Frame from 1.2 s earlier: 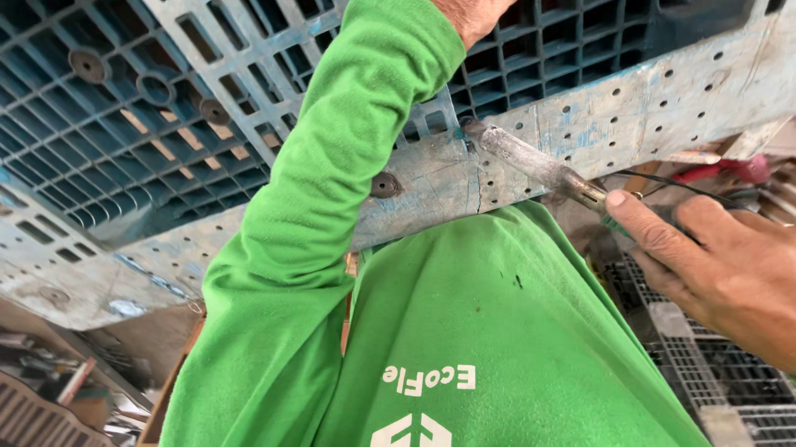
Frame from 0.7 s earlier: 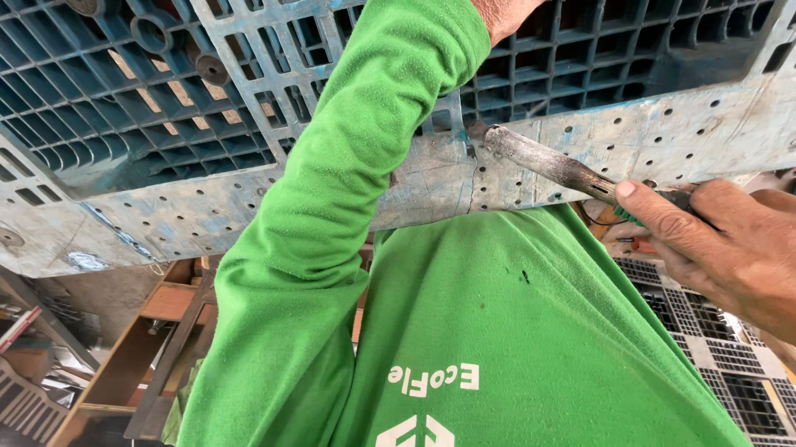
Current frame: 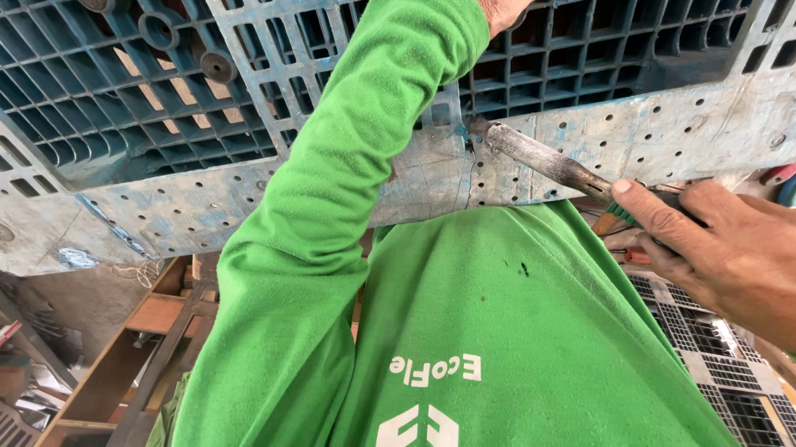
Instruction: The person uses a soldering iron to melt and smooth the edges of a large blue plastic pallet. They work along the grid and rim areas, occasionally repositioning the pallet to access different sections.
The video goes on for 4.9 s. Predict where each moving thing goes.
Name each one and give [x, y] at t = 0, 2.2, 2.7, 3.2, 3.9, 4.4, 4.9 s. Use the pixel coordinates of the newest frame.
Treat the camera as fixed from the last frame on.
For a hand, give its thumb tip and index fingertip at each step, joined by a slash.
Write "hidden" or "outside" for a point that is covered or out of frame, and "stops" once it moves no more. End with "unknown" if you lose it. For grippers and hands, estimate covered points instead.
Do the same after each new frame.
soldering iron with green handle: [595, 186] [535, 256] [500, 295] [496, 287] [561, 281] [679, 305] outside
right hand: [643, 257]/[615, 189] [528, 315]/[547, 266] [471, 330]/[498, 299] [478, 317]/[494, 294] [540, 315]/[542, 287] [643, 322]/[639, 306] [771, 238]/[789, 241]

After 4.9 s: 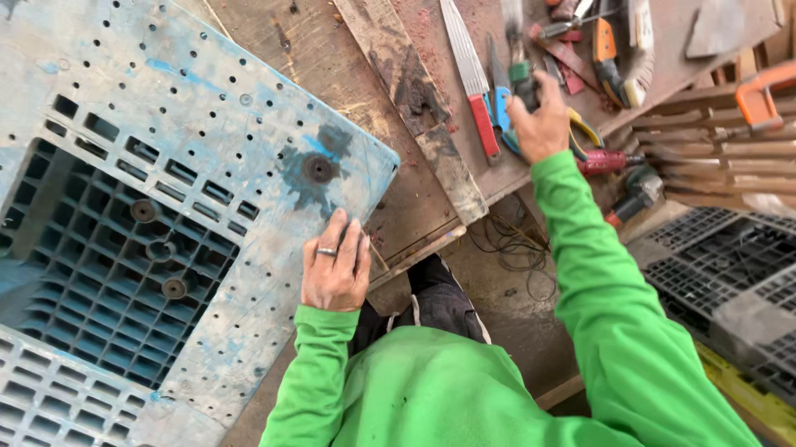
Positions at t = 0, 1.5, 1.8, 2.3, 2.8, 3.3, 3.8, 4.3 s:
soldering iron with green handle: [517, 52] hidden hidden hidden outside stops
long knife with red handle: [471, 77] [471, 77] [471, 77] [471, 77] [473, 59] [481, 31] [549, 64] [392, 304]
left hand: [366, 237]/[355, 219] [230, 389]/[255, 374] [228, 383]/[251, 369] [351, 318]/[366, 303] [456, 188]/[462, 177] [391, 218]/[392, 208] [321, 317]/[330, 299] [326, 343]/[342, 327]
right hand: [513, 97]/[531, 73] [317, 374]/[307, 365] [313, 385]/[306, 376] [355, 328]/[347, 320] [469, 41]/[474, 12] outside [461, 80]/[439, 102] [340, 360]/[338, 361]

